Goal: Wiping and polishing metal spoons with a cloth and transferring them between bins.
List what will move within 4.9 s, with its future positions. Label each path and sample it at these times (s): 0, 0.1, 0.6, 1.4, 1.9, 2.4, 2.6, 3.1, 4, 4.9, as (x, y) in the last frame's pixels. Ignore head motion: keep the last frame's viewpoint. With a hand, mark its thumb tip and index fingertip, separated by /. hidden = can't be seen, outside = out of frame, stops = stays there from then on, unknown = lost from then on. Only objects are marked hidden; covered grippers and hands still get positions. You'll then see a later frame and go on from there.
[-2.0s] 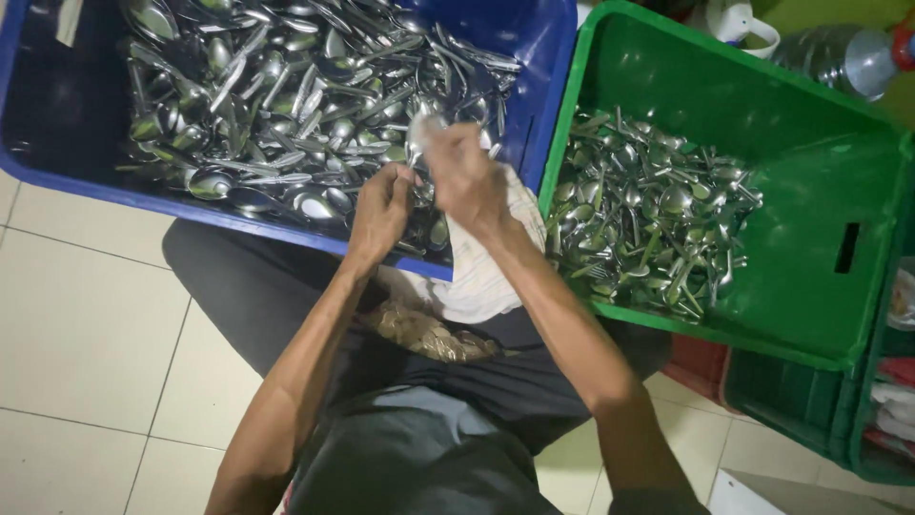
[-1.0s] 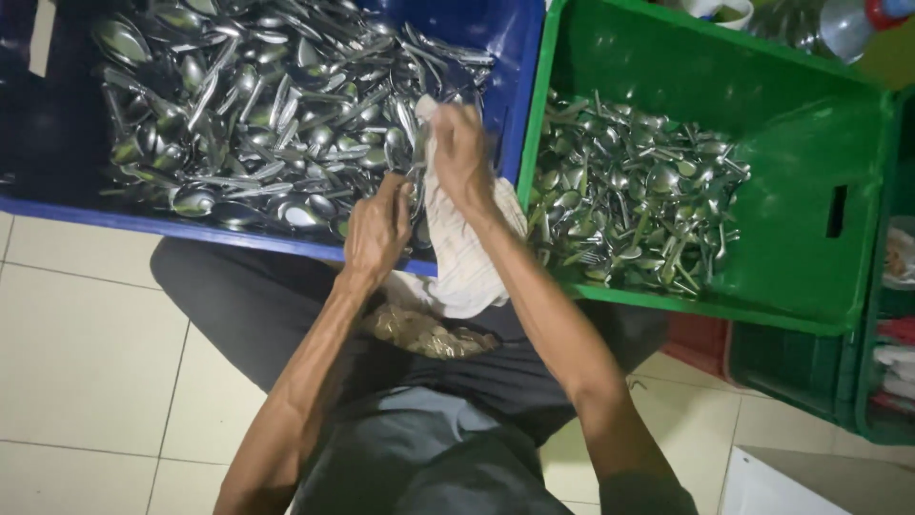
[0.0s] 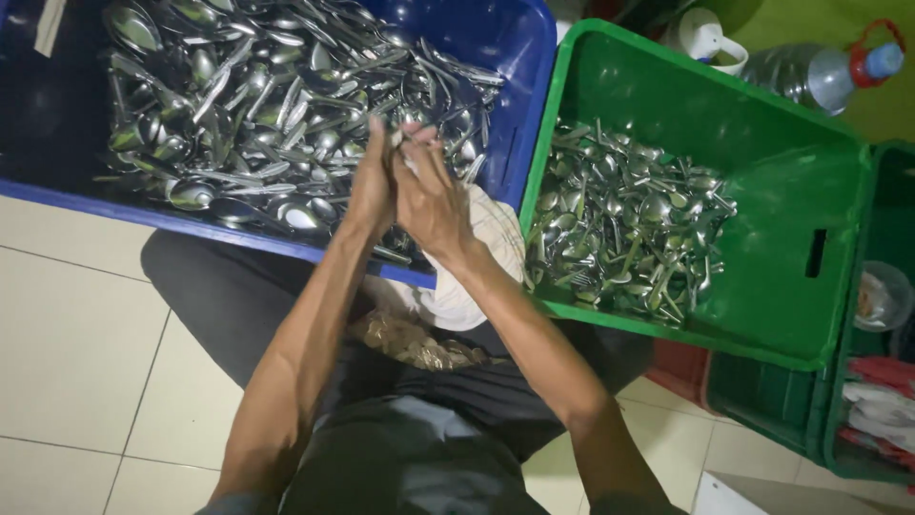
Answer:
white striped cloth: (475, 260) (473, 259) (462, 260) (468, 257) (471, 263) (467, 266) (469, 262) (470, 259) (467, 241) (470, 253)
metal spoon: (402, 166) (397, 165) (388, 156) (392, 171) (342, 169) hidden hidden hidden hidden hidden
metal spoon: hidden hidden hidden hidden hidden hidden hidden hidden (372, 129) (398, 165)
left hand: (370, 120)/(419, 119) (378, 120)/(408, 122) (369, 107)/(397, 129) (389, 184)/(402, 210) (347, 186)/(347, 176) (411, 128)/(403, 132) (398, 141)/(395, 153) (378, 170)/(370, 167) (363, 159)/(361, 168) (395, 178)/(399, 187)
right hand: (398, 166)/(395, 156) (393, 183)/(389, 176) (395, 195)/(402, 209) (399, 155)/(397, 153) (424, 187)/(425, 181) (416, 238)/(420, 235) (413, 234)/(412, 231) (420, 225)/(418, 221) (464, 129)/(460, 115) (420, 150)/(419, 151)

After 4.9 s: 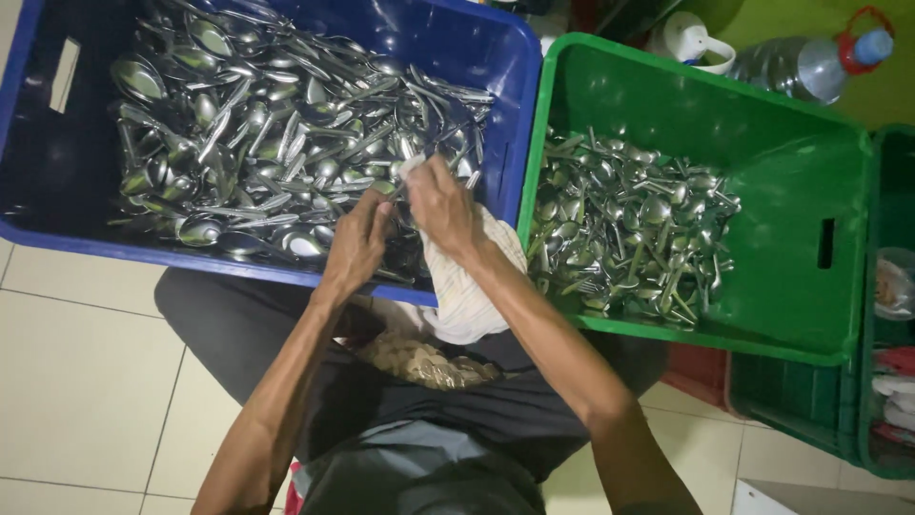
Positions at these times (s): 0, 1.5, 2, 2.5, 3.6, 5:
white striped cloth: (469, 272) (466, 266) (465, 254) (448, 260) (425, 278) (432, 280)
metal spoon: (393, 193) (400, 184) (432, 167) (413, 122) (408, 184) (423, 177)
left hand: (390, 206)/(396, 213) (378, 200)/(390, 219) (417, 202)/(427, 214) (399, 163)/(419, 180) (482, 159)/(474, 177) (403, 205)/(424, 220)
right hand: (414, 176)/(414, 178) (442, 153)/(430, 146) (464, 143)/(456, 158) (473, 245)/(461, 220) (406, 224)/(402, 232) (427, 197)/(420, 176)

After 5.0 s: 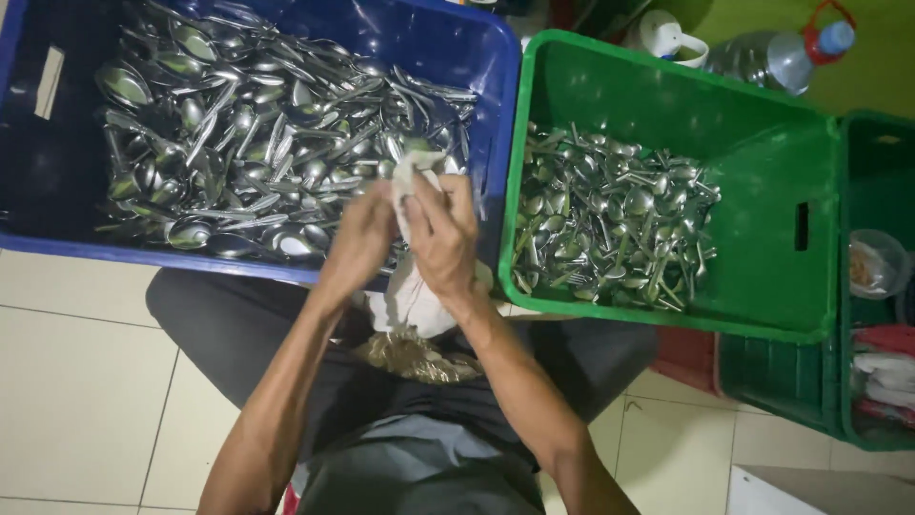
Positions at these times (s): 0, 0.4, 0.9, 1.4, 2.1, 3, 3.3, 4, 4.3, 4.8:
white striped cloth: (422, 272) (431, 263) (424, 257) (417, 282) (408, 276) (416, 287) (413, 282) (441, 250) (445, 261) (407, 258)
metal spoon: (409, 172) (380, 191) (398, 206) (398, 202) (380, 193) hidden hidden hidden hidden hidden
metal spoon: hidden hidden hidden hidden hidden hidden hidden (336, 219) (326, 122) (319, 114)
left hand: (390, 199)/(411, 214) (371, 212)/(383, 201) (382, 226)/(395, 225) (401, 187)/(387, 161) (346, 160)/(380, 154) (429, 163)/(432, 159) (390, 196)/(384, 201) (341, 202)/(384, 219) (391, 222)/(365, 234) (391, 199)/(354, 219)
right hand: (414, 191)/(406, 170) (442, 162)/(447, 148) (445, 162)/(441, 157) (394, 211)/(397, 214) (377, 224)/(371, 215) (388, 258)/(388, 243) (380, 255)/(377, 241) (480, 226)/(471, 177) (491, 220)/(488, 173) (418, 284)/(416, 264)

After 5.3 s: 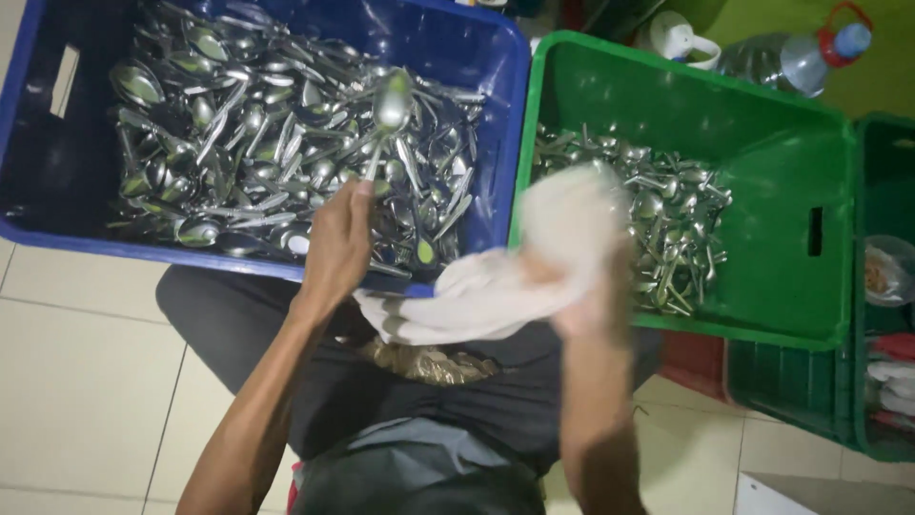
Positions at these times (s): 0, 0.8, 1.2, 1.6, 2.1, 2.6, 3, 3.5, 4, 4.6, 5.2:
white striped cloth: (515, 265) (479, 251) (480, 255) (476, 253) (478, 254) (475, 254) (471, 261) (471, 260) (472, 256) (464, 264) (463, 261)
metal spoon: (380, 140) (382, 184) (384, 187) (365, 166) (372, 187) (387, 192) (399, 212) (390, 226) (376, 172) (360, 170) (361, 147)
left hand: (360, 184)/(377, 216) (370, 210)/(382, 231) (368, 211)/(381, 228) (359, 205)/(378, 219) (359, 205)/(374, 225) (382, 222)/(381, 231) (399, 227)/(394, 202) (376, 147)/(400, 133) (348, 136)/(373, 124) (326, 119)/(353, 116) (371, 157)/(394, 146)
right hand: (633, 237)/(582, 199) (402, 144)/(406, 144) (396, 149)/(400, 148) (422, 142)/(419, 116) (382, 165)/(374, 143) (400, 141)/(394, 145) (402, 164)/(414, 164) (383, 190)/(394, 196) (378, 201)/(377, 188) (381, 202)/(373, 199) (388, 186)/(389, 197)

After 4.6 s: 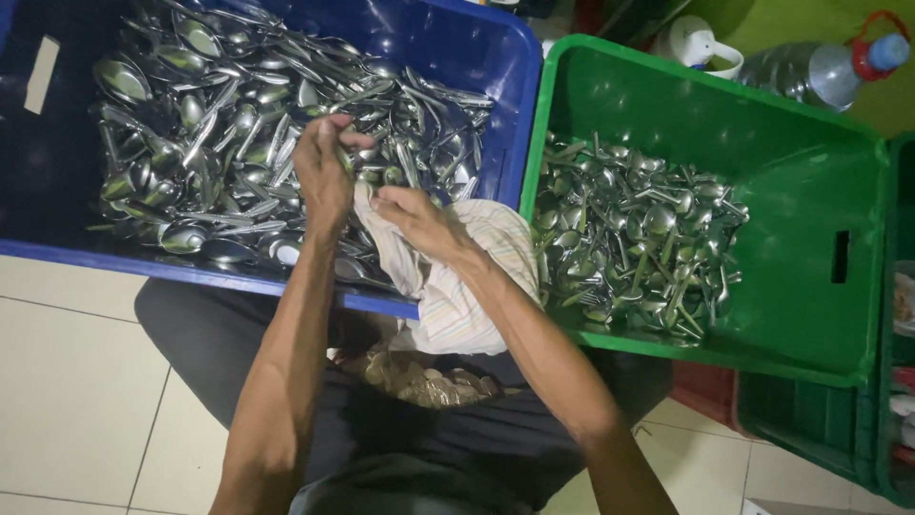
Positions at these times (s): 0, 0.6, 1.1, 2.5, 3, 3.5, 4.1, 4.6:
metal spoon: (357, 175) (358, 151) (373, 161) (387, 224) (355, 175) (363, 173) (333, 140) (391, 195)
left hand: (322, 121)/(351, 118) (368, 163)/(393, 151) (361, 176)/(384, 196) (357, 145)/(391, 141) (312, 129)/(358, 138) (336, 119)/(372, 150) (381, 157)/(407, 156) (418, 193)/(416, 182)
right hand: (380, 208)/(371, 204) (386, 192)/(387, 203) (398, 167)/(403, 155) (394, 186)/(386, 180) (368, 198)/(352, 173) (374, 207)/(375, 215) (374, 219)/(387, 180) (426, 165)/(423, 144)

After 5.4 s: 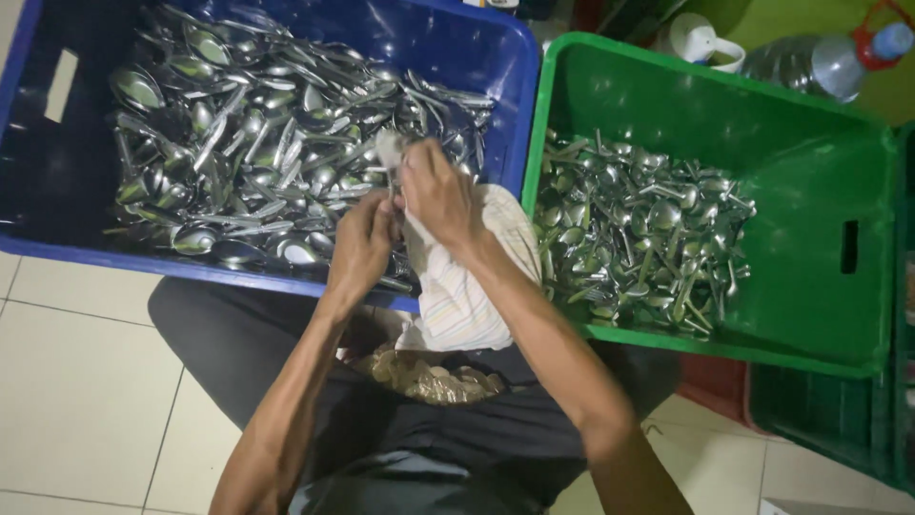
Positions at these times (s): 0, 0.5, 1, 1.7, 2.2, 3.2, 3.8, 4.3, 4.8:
metal spoon: (390, 183) (379, 182) (382, 193) (409, 237) (371, 196) hidden hidden hidden hidden
metal spoon: hidden hidden hidden hidden hidden hidden (329, 136) (374, 188) (379, 192)
left hand: (386, 205)/(405, 217) (377, 204)/(389, 197) (390, 216)/(393, 214) (373, 163)/(406, 155) (313, 127)/(348, 133) (411, 163)/(408, 159) (345, 166)/(344, 160) (365, 201)/(382, 224) (367, 208)/(388, 228)
right hand: (401, 165)/(403, 151) (410, 164)/(397, 139) (398, 170)/(376, 153) (398, 190)/(398, 197) (376, 197)/(378, 180) (404, 249)/(405, 258) (400, 247)/(399, 258) (383, 167)/(388, 166) (388, 166)/(395, 166)

